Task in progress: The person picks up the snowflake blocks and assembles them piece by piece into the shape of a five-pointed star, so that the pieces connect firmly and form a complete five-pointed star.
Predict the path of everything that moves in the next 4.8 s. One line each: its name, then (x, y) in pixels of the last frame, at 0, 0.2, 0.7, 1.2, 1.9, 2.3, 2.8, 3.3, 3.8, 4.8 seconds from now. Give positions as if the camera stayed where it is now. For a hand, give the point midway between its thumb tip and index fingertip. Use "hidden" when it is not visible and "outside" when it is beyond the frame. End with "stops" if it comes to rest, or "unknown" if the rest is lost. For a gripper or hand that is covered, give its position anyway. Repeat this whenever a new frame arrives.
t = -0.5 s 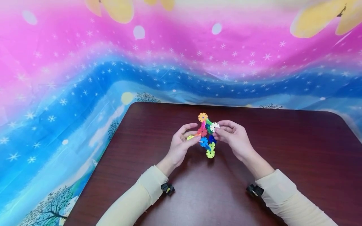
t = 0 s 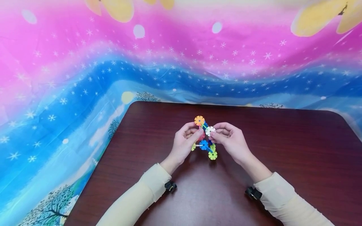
multicolored snowflake block star assembly: (204, 138) (202, 140) (203, 142) (203, 142) (203, 141) (202, 142) (203, 142) (205, 144) (212, 150) (214, 155)
white snowflake block: (210, 131) (209, 133) (208, 135) (208, 133) (208, 134) (208, 137) (208, 136) (208, 136) (216, 142) (214, 144)
left hand: (203, 128) (203, 128) (204, 130) (203, 130) (199, 129) (200, 131) (204, 130) (206, 130) (213, 139) (213, 139)
right hand: (214, 131) (212, 133) (212, 135) (212, 133) (211, 134) (211, 135) (211, 135) (211, 135) (222, 127) (222, 146)

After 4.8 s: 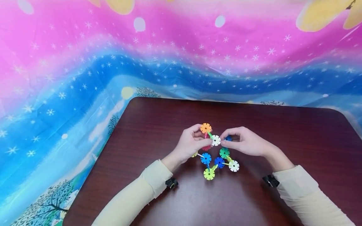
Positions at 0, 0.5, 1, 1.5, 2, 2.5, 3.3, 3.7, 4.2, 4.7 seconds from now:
white snowflake block: (215, 141) (213, 136) (213, 134) (215, 134) (217, 141) (220, 144) (222, 143) (223, 144) (222, 144) (228, 145)
right hand: (222, 143) (225, 136) (225, 135) (225, 135) (224, 129) (218, 134) (219, 132) (220, 129) (221, 130) (225, 132)

